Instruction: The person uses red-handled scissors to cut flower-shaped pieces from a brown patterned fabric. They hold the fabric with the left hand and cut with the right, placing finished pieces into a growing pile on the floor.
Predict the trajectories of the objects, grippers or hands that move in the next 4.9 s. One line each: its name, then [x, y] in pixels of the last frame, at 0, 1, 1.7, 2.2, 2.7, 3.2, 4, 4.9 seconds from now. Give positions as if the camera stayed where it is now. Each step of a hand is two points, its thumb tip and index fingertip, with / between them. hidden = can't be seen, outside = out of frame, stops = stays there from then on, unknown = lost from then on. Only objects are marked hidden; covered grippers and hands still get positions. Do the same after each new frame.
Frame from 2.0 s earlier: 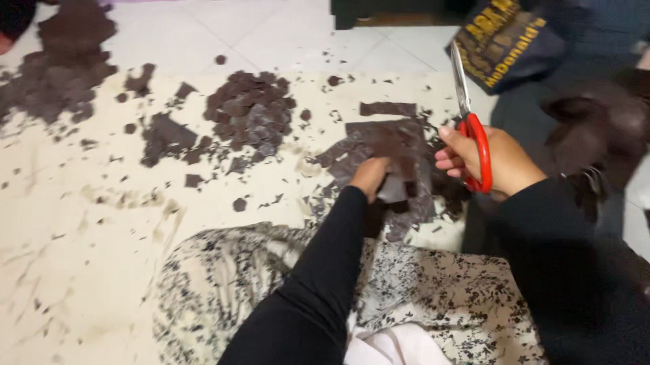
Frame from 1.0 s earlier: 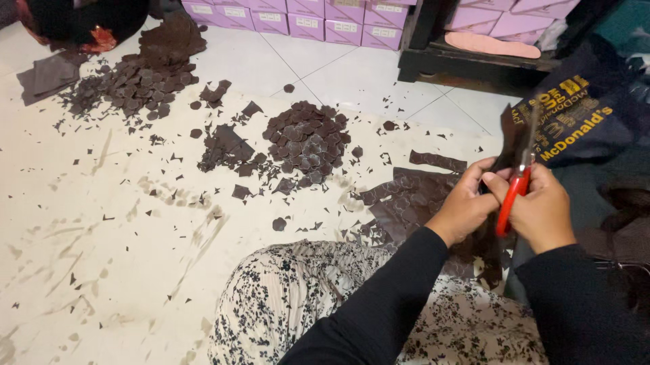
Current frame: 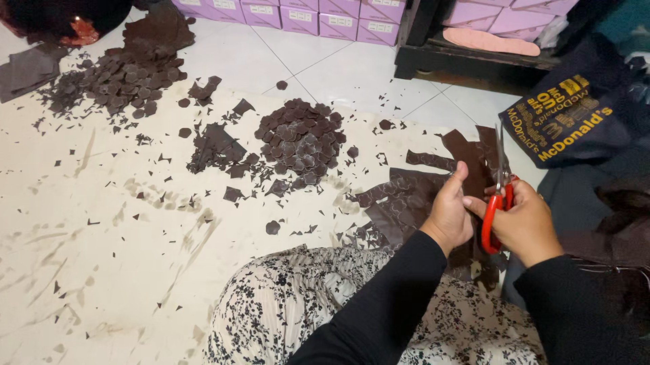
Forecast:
red-handled scissors: [500, 189] [549, 180] [555, 173] [566, 191] [507, 185] [557, 183] [615, 220] [565, 204]
short flower-marked brown strip: hidden [449, 165] [480, 188] [469, 207] [466, 193] [436, 201] hidden hidden
long flower-marked brown strip: [469, 182] [473, 177] [512, 189] [518, 205] hidden hidden hidden hidden
dark brown fabric strip: [490, 162] [525, 170] hidden hidden hidden hidden hidden hidden
left hand: [459, 165]/[477, 168] [465, 177]/[475, 165] [492, 205]/[504, 187] [458, 166]/[489, 161] [462, 168]/[487, 171] [432, 175]/[433, 175] [410, 258]/[406, 246] [398, 258]/[393, 249]
right hand: [468, 201]/[492, 194] [517, 191]/[536, 176] [512, 176]/[536, 184] [521, 193]/[543, 194] [484, 206]/[494, 200] [513, 191]/[524, 191] [552, 230]/[572, 246] [516, 217]/[536, 225]

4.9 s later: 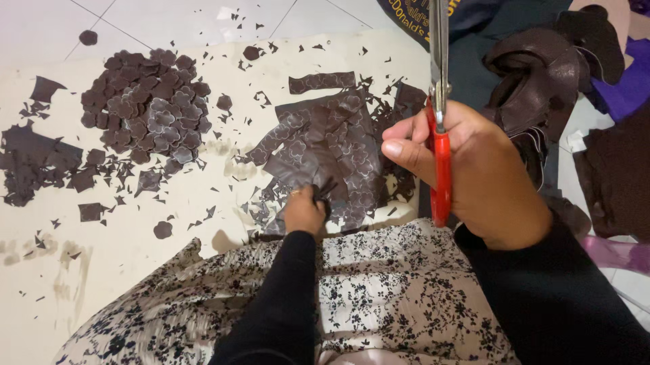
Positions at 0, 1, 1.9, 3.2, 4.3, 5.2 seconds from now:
red-handled scissors: [440, 112] [418, 110] [395, 124] [381, 124] [405, 112] [448, 104]
bunch of brown fabric strips: [323, 188] [314, 177] [314, 182] [309, 201] [340, 193] [347, 190]
left hand: [319, 200]/[311, 193] [309, 195]/[304, 185] [311, 185]/[302, 176] [307, 205]/[300, 195] [345, 200]/[339, 178] [339, 158]/[336, 158]
right hand: [391, 146]/[415, 148] [379, 143]/[390, 142] [362, 158]/[373, 150] [354, 156]/[366, 142] [372, 139]/[383, 130] [417, 132]/[429, 138]

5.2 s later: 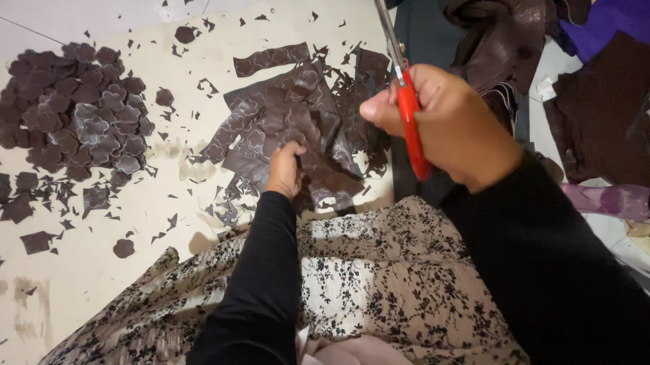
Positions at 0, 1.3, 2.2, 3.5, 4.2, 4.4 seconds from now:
red-handled scissors: [402, 73] [438, 18] [365, 80] [368, 107] [341, 94] [335, 94]
bunch of brown fabric strips: [320, 170] [306, 119] [352, 173] [202, 200] stops
flower-marked brown strip: [230, 132] [230, 132] [230, 132] [230, 132] [163, 135] [195, 177]
left hand: [303, 140]/[300, 140] [276, 88]/[293, 80] [370, 129]/[391, 142] [294, 176]/[275, 156] [173, 150]/[160, 131] [211, 193]/[199, 175]
right hand: [372, 110]/[387, 114] [420, 46]/[433, 34] [347, 105]/[350, 97] [353, 148]/[378, 130] [325, 134]/[354, 120] [322, 134]/[347, 115]

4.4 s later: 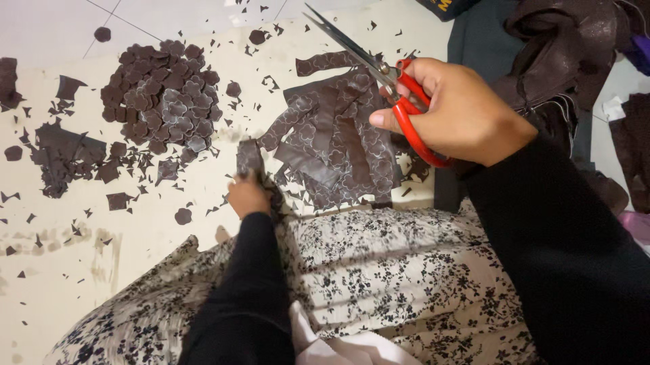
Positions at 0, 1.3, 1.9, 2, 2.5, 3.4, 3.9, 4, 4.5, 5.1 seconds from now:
red-handled scissors: [392, 86] [415, 105] [408, 109] [408, 107] [398, 114] [378, 110] [376, 115] [379, 115] [361, 106] [366, 102]
bunch of brown fabric strips: [262, 198] [262, 198] [262, 198] [262, 198] [262, 198] [254, 173] stops
wide flower-marked brown strip: hidden [288, 111] [279, 102] [284, 105] [290, 105] [250, 159] [253, 175] [253, 175] [253, 175] hidden
flower-marked brown strip: hidden hidden hidden hidden hidden hidden hidden hidden [312, 158] [244, 175]
left hand: [261, 180]/[253, 163] [286, 115]/[288, 105] [295, 122]/[274, 100] [303, 130]/[286, 111] [293, 131]/[283, 128] [271, 169]/[222, 167] [343, 163]/[318, 152] [341, 163]/[319, 152] [331, 168]/[313, 168] [237, 182]/[232, 179]
right hand: [376, 122]/[400, 107] [396, 139]/[409, 118] [394, 143]/[406, 120] [390, 140]/[401, 117] [384, 147]/[407, 129] [368, 140]/[393, 123] [370, 153]/[388, 124] [372, 151]/[390, 121] [359, 144]/[386, 123] [359, 137]/[389, 116]

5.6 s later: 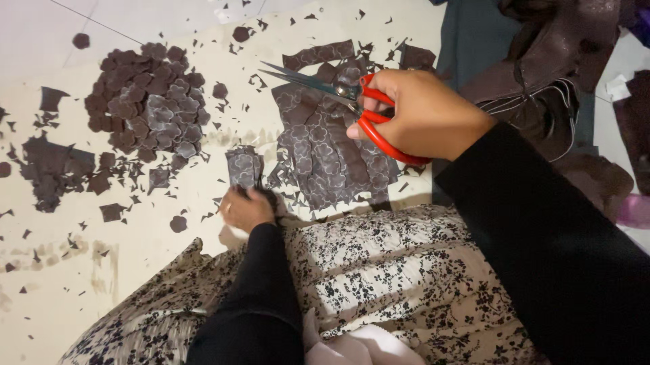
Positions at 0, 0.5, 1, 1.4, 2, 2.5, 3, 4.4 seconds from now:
red-handled scissors: [353, 99] [362, 110] [362, 108] [362, 110] [363, 111] [364, 111] [366, 107] [372, 117]
flower-marked brown strip: [242, 172] [242, 186] [242, 186] [242, 186] hidden hidden hidden hidden
flower-marked brown strip: hidden [292, 137] [293, 143] [289, 131] [242, 183] stops
layered brown fabric strips: hidden hidden hidden hidden [338, 142] [323, 130] [339, 140] [343, 141]
left hand: [249, 183]/[235, 182] [306, 156]/[287, 154] [298, 153]/[289, 148] [310, 150]/[286, 145] [331, 158]/[319, 164] [338, 156]/[312, 154] [359, 149]/[347, 145] [344, 160]/[331, 152]
right hand: [351, 136]/[381, 113] [359, 146]/[388, 123] [357, 148]/[385, 124] [359, 149]/[384, 127] [360, 149]/[380, 123] [363, 150]/[383, 122] [366, 144]/[388, 123] [372, 155]/[391, 127]

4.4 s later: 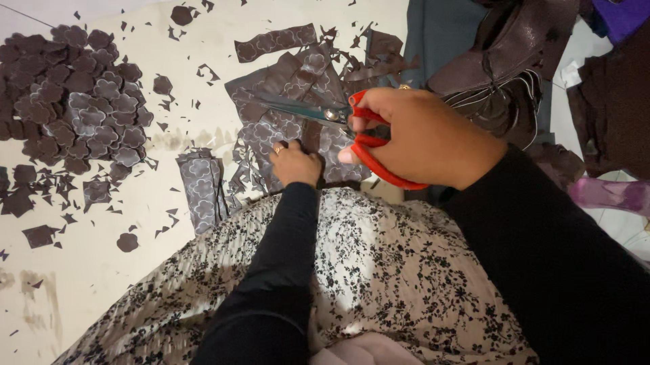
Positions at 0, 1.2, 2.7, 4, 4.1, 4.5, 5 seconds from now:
red-handled scissors: [343, 120] [331, 87] [294, 52] [347, 67] [346, 73] [373, 76] [371, 85]
layered brown fabric strips: [310, 137] [307, 156] [297, 168] [198, 196] stops
narrow brown fabric strip: hidden hidden hidden hidden hidden [298, 172] [308, 146]
left hand: [311, 154]/[297, 146] [292, 121]/[289, 106] [284, 93]/[317, 116] [260, 169]/[224, 148] [294, 194]/[272, 165] [313, 171]/[282, 160] [313, 170]/[306, 163]
right hand: [346, 163]/[364, 129] [326, 124]/[356, 99] [306, 93]/[295, 64] [331, 107]/[338, 89] [332, 112]/[336, 85] [356, 119]/[363, 89] [350, 128]/[360, 99]

